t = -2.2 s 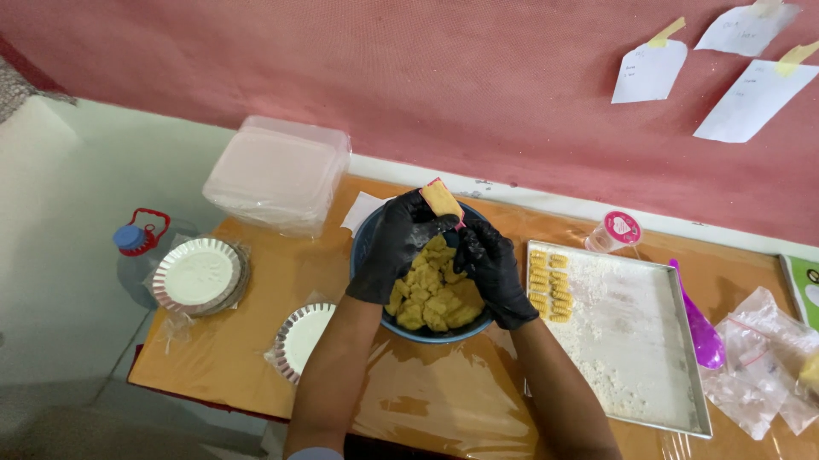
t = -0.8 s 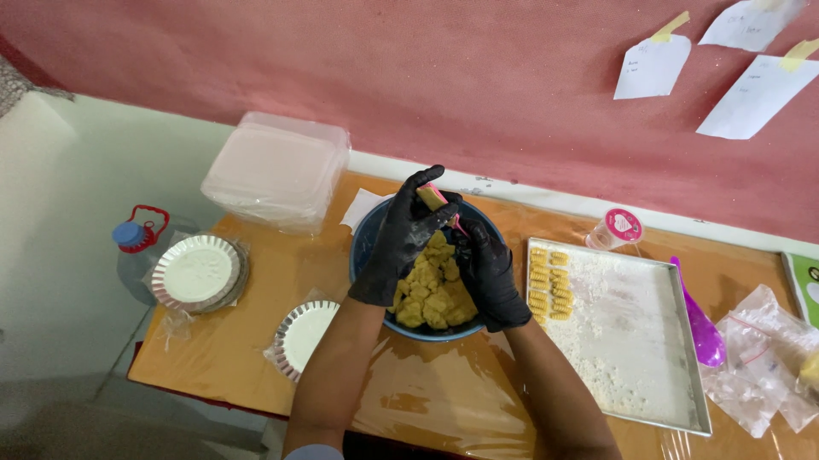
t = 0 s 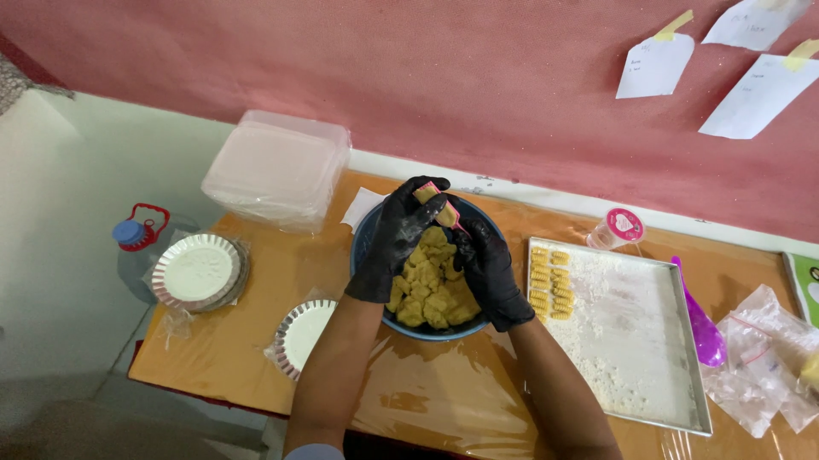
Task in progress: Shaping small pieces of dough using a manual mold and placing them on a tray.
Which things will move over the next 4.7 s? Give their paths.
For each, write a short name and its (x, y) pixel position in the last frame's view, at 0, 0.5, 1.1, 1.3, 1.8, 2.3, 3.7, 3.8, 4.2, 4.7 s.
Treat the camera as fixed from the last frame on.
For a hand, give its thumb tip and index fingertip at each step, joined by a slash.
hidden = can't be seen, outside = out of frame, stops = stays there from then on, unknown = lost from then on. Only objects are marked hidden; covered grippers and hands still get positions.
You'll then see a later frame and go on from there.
yellow dough piece (ridged cookie): (438, 206) (441, 207) (441, 209) (444, 203) (446, 199) (452, 195) (450, 199) stops
left hand: (444, 197)/(440, 180) (429, 183)/(431, 179) (431, 188)/(428, 179) (438, 170)/(436, 172) (423, 181)/(430, 176) (437, 192)/(428, 169) (437, 187)/(431, 167) (435, 189)/(430, 176) (434, 184)/(430, 181) (450, 194)/(447, 200)
right hand: (460, 233)/(459, 222) (462, 231)/(456, 219) (463, 241)/(458, 217) (472, 241)/(469, 219) (473, 241)/(472, 215) (476, 238)/(473, 215) (464, 245)/(472, 213) stops

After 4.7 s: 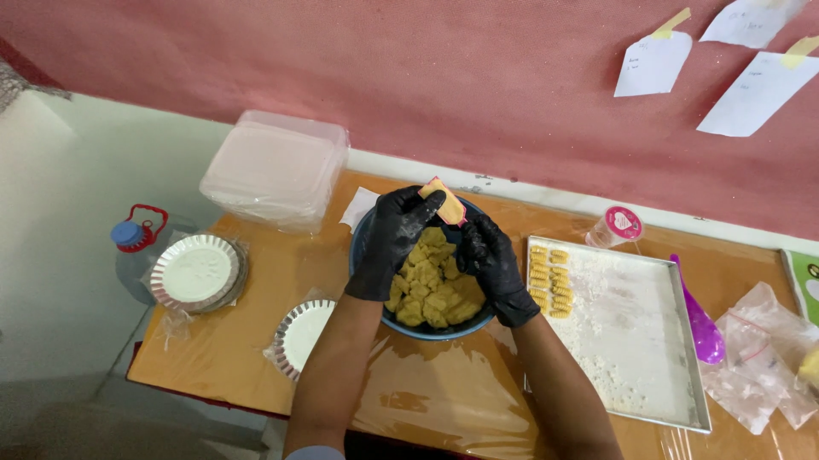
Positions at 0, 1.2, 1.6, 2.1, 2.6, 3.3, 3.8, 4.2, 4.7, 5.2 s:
pink ridged plastic mold: (450, 211) (440, 205) (440, 206) (433, 210) (433, 211) (433, 211) (433, 209) (433, 210) (440, 205) (444, 198)
yellow dough piece (ridged cookie): (444, 202) (429, 192) (429, 193) (419, 193) (418, 195) (420, 197) (423, 199) (424, 201) (431, 193) (437, 187)
left hand: (449, 193)/(446, 199) (454, 202)/(448, 205) (458, 209)/(450, 206) (446, 205)/(441, 203) (445, 201)/(436, 200) (431, 190)/(425, 180) (429, 187)/(423, 178) (422, 180)/(419, 176) (426, 180)/(421, 162) (465, 214)/(410, 150)
right hand: (467, 240)/(470, 214) (456, 234)/(450, 216) (454, 239)/(446, 220) (454, 242)/(446, 232) (452, 243)/(444, 234) (452, 238)/(446, 233) (455, 241)/(446, 230) (456, 243)/(447, 234) (459, 231)/(448, 213) (466, 238)/(459, 212)

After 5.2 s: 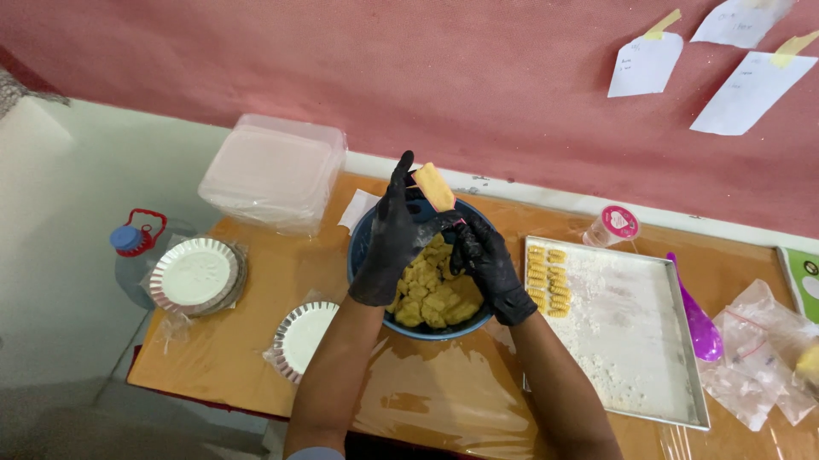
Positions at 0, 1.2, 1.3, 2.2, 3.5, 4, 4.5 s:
yellow dough piece (ridged cookie): (434, 188) (420, 189) stops
left hand: (461, 214)/(406, 151) (443, 205)/(405, 154) (443, 201)/(408, 154) (431, 194)/(406, 155) (421, 189)/(397, 155) (430, 194)/(400, 152) (400, 172)/(391, 152)

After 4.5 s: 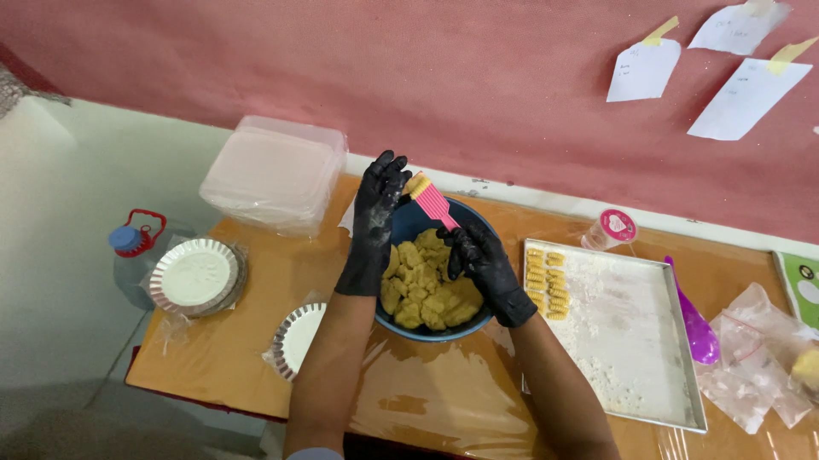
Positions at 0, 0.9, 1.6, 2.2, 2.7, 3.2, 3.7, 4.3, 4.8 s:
pink ridged plastic mold: (433, 203) (464, 224) (467, 240) (466, 233) (468, 224) (463, 208) (461, 210) (459, 207) (438, 183)
yellow dough piece (ridged cookie): (416, 185) (486, 220) (494, 237) (493, 232) (513, 221) (569, 303) (549, 323) stops
left hand: (399, 175)/(390, 154) (449, 228)/(450, 219) (454, 241)/(454, 231) (450, 235)/(450, 224) (453, 229)/(448, 218) (448, 218)/(444, 206) (449, 219)/(444, 210) (444, 217)/(440, 207) (422, 205)/(418, 190)
right hand: (458, 236)/(447, 219) (502, 238)/(519, 205) (471, 240)/(476, 219) (490, 236)/(495, 213) (519, 215)/(518, 205) (571, 311)/(570, 293) (550, 333)/(551, 324) (559, 326)/(557, 320) (528, 295)/(530, 285)

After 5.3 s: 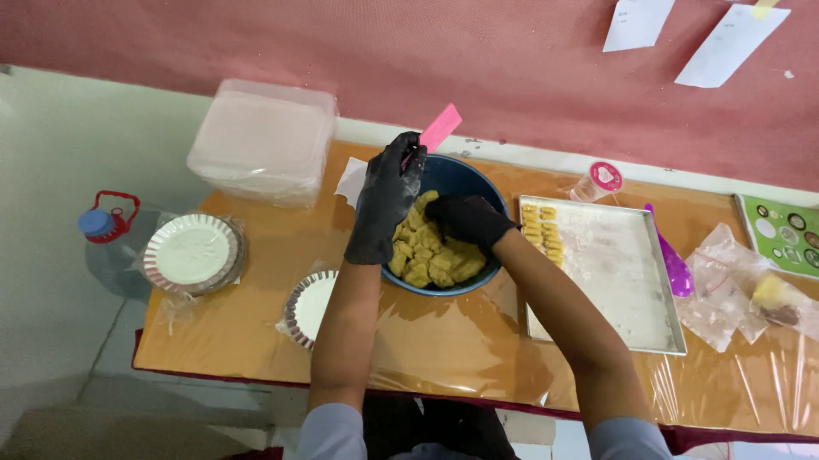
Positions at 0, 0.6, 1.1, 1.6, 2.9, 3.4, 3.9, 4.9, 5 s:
pink ridged plastic mold: (438, 130) (437, 132) (434, 126) (423, 141) (449, 161) (446, 159) (423, 144) (461, 170) (461, 173)
small yellow dough lump: hidden hidden hidden (475, 182) (476, 188) (477, 187) (505, 176) (512, 171) (513, 170)
yellow dough scrap: hidden hidden hidden hidden (461, 189) (460, 184) (448, 171) hidden hidden
left hand: (422, 148)/(419, 139) (424, 148)/(419, 139) (422, 154)/(412, 131) (448, 171)/(440, 158) (472, 199)/(453, 188) (481, 189)/(450, 187) (449, 177)/(421, 178) (445, 194)/(450, 168) (446, 189)/(448, 166)
right hand: (439, 229)/(427, 211) (449, 242)/(442, 215) (445, 241)/(438, 222) (478, 200)/(484, 174) (473, 196)/(484, 179) (472, 201)/(483, 184) (501, 180)/(511, 170) (505, 179)/(512, 157) (505, 177)/(510, 155)

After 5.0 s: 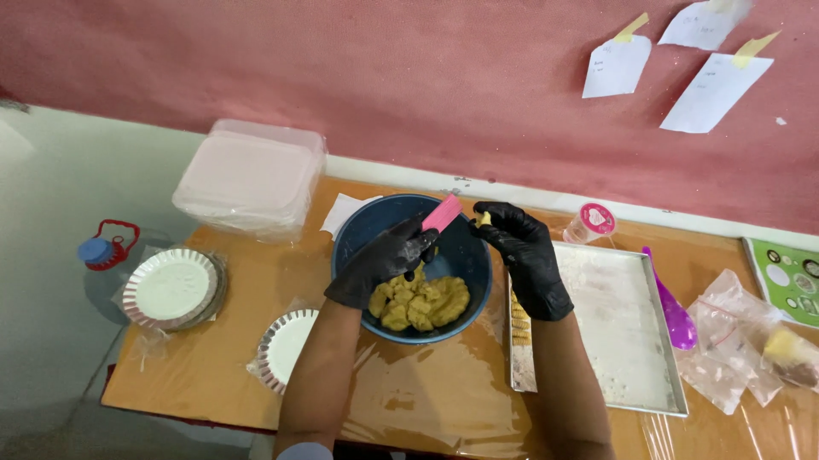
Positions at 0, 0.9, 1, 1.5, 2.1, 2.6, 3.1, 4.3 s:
pink ridged plastic mold: (442, 216) (449, 226) (448, 226) (452, 225) (444, 240) (450, 224) (445, 214) (473, 233)
small yellow dough lump: (484, 218) (475, 219) (478, 223) (474, 227) hidden hidden (440, 219) (467, 236)
left hand: (425, 231)/(429, 208) (434, 229)/(444, 234) (438, 230)/(441, 242) (426, 230)/(436, 217) (435, 228)/(441, 215) (457, 242)/(451, 219) (446, 221)/(444, 216) (449, 278)/(452, 223)
right hand: (475, 226)/(481, 203) (481, 221)/(482, 206) (472, 227)/(478, 208) (470, 230)/(479, 213) (452, 235)/(456, 223) (459, 239)/(461, 216) (475, 225)/(489, 194) (452, 244)/(452, 239)

